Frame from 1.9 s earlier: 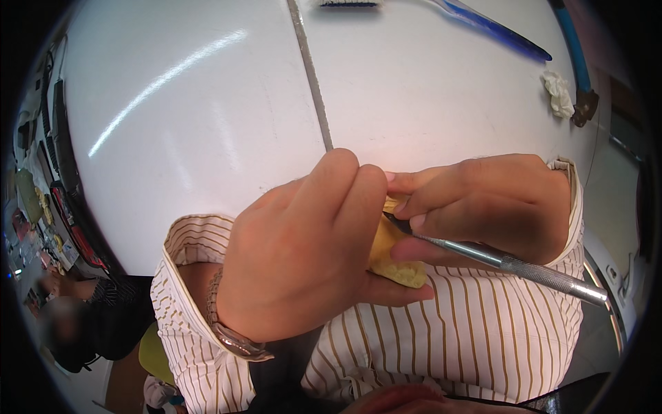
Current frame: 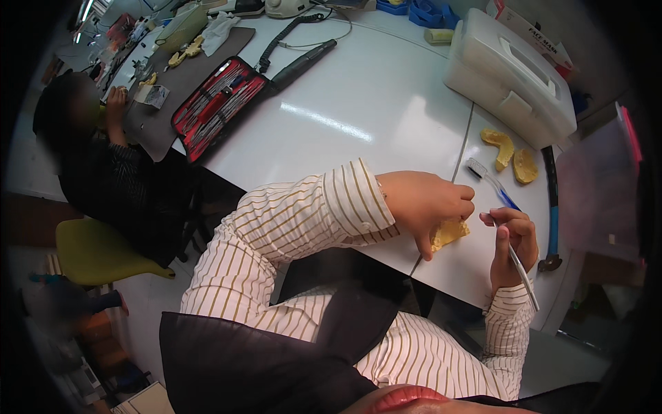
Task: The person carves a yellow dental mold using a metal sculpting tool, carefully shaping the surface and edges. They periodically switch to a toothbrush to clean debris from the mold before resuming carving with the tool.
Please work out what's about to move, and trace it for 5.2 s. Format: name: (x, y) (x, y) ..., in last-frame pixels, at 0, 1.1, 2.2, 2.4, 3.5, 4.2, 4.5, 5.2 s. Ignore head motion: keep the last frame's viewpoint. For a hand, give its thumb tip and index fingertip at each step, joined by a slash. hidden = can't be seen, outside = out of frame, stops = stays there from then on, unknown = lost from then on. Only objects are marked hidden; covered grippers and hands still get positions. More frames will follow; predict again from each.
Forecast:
yellow dental mold: (449, 230) (435, 225) (437, 235) stops
metal sculpting knife: (516, 261) (493, 269) stops
left hand: (423, 253)/(454, 218) (413, 247)/(449, 210) (421, 269)/(438, 217) stops
right hand: (495, 227)/(501, 228) (464, 238)/(471, 234) (456, 244)/(464, 240) (457, 244)/(465, 242) (456, 244)/(465, 243) stops

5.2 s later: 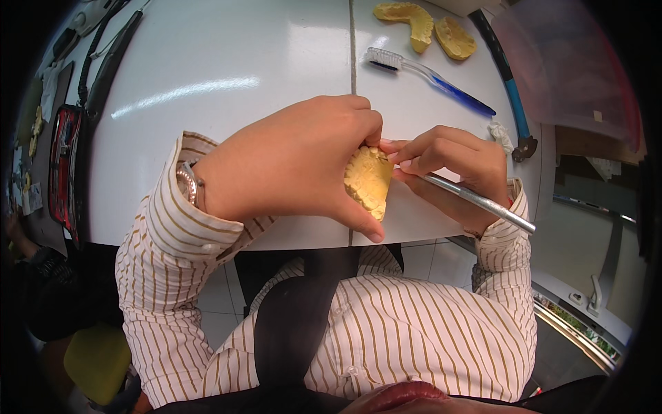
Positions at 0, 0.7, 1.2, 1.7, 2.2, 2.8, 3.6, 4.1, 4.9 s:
metal sculpting knife: (461, 193) (459, 200) (459, 200) (457, 200) (455, 204) (472, 157) (402, 163) stops
blue and clear toothbrush: (432, 77) (432, 77) (432, 77) (432, 77) (432, 77) (432, 77) (460, 62) (467, 136) (468, 69)
left hand: (364, 236)/(360, 150) (363, 236)/(358, 150) (361, 236)/(360, 149) (360, 240)/(359, 150) (360, 237)/(359, 149) (344, 231)/(369, 155) (332, 210)/(379, 147) (333, 209)/(373, 144) (343, 221)/(358, 142)
right hand: (400, 177)/(418, 176) (397, 179)/(409, 172) (396, 178)/(407, 173) (396, 179)/(407, 173) (395, 176)/(409, 174) (421, 118)/(431, 111) (467, 85)/(468, 71) (461, 136)/(464, 121) (480, 81)/(482, 74)

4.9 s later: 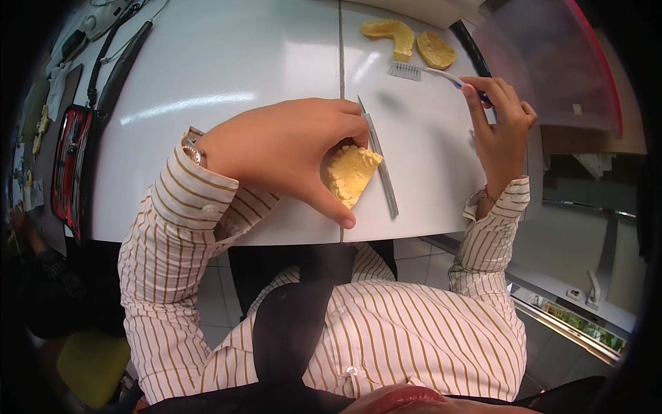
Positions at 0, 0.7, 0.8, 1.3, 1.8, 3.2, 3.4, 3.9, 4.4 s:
yellow dental mold: (353, 173) (352, 175) (350, 177) (359, 192) (367, 208) (400, 172) (387, 179) (378, 159) (366, 167)
metal sculpting knife: (381, 156) (395, 156) (409, 148) (473, 134) (438, 140) (472, 182) (459, 188) (459, 195) (442, 201)
blue and clear toothbrush: (451, 79) (432, 86) stops
left hand: (338, 221)/(351, 148) (344, 223)/(344, 149) (343, 226)/(345, 150) (343, 238)/(351, 162) (351, 256)/(365, 174) (381, 210)/(417, 138) (362, 211)/(401, 148) (381, 202)/(385, 133) (385, 199)/(383, 148)
right hand: (463, 89)/(465, 83) (393, 161)/(384, 137) (407, 152)/(398, 138) (483, 151)/(468, 129) (457, 124)/(437, 138) (432, 187)/(445, 172) (423, 193)/(436, 176) (403, 185)/(417, 171) (389, 187)/(396, 173)

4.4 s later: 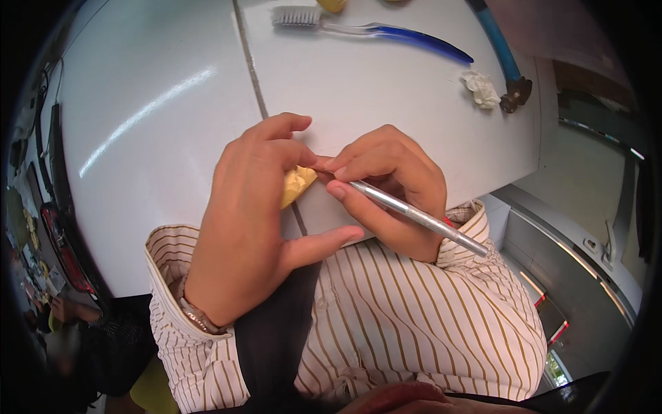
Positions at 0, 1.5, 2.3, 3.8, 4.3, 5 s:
yellow dental mold: (295, 183) (283, 212) (277, 220) (264, 227) stops
metal sculpting knife: (403, 209) (388, 227) (393, 231) (377, 247) stops
left hand: (332, 211)/(309, 154) (303, 224)/(266, 216) (305, 226)/(269, 217) (287, 236)/(255, 239) stops
right hand: (337, 189)/(337, 177) (317, 223)/(331, 215) (316, 229)/(332, 215) (304, 241)/(316, 236) (314, 238)/(317, 239) (305, 244)/(318, 237)

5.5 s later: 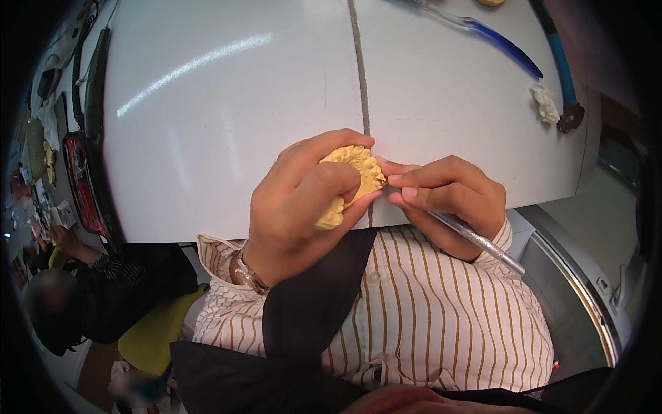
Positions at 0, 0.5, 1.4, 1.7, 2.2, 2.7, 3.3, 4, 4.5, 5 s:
metal sculpting knife: (457, 227) (453, 228) (460, 219) (464, 216) (466, 216) (464, 217) (465, 215) (466, 215) (466, 212) (464, 217)
right hand: (394, 199)/(404, 198) (390, 197)/(401, 198) (392, 198)/(409, 196) (397, 201)/(416, 198) stops

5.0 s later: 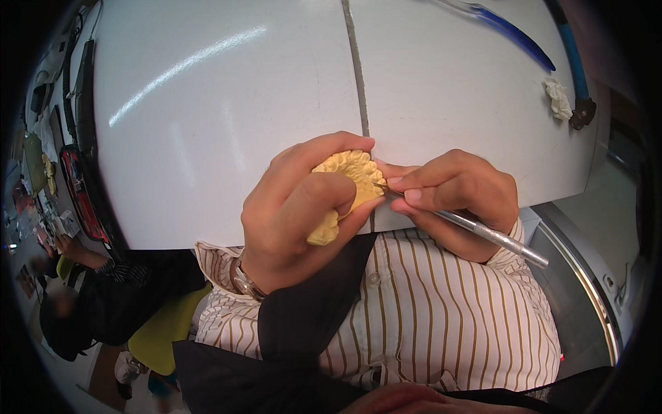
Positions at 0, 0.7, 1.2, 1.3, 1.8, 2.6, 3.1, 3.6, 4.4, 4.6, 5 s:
yellow dental mold: (352, 187) (351, 188) (352, 187) (353, 188) (353, 187) (352, 187) (353, 187) (353, 188) (352, 173) stops
metal sculpting knife: (467, 224) (462, 232) (467, 229) (466, 230) (468, 228) (460, 234) (472, 226) (472, 219) (465, 124) stops
blue and clear toothbrush: (480, 11) (480, 11) (480, 11) (480, 11) (480, 11) (480, 11) (480, 11) (480, 11) (480, 11) (478, 10) (499, 172)
left hand: (368, 203)/(346, 194) (369, 206)/(347, 197) (369, 206)/(345, 196) (371, 205)/(346, 195) (370, 205)/(346, 196) (370, 206)/(345, 197) (370, 205)/(345, 196) (372, 205)/(346, 198) (366, 184)/(331, 181) stops
right hand: (396, 207)/(415, 203) (393, 210)/(412, 207) (391, 211)/(416, 202) (390, 211)/(415, 203) (389, 212)/(416, 203) (389, 213)/(412, 207) (396, 208)/(416, 201) (403, 203)/(426, 197) (502, 76)/(497, 46) (512, 47)/(507, 23) (500, 143)/(521, 136)

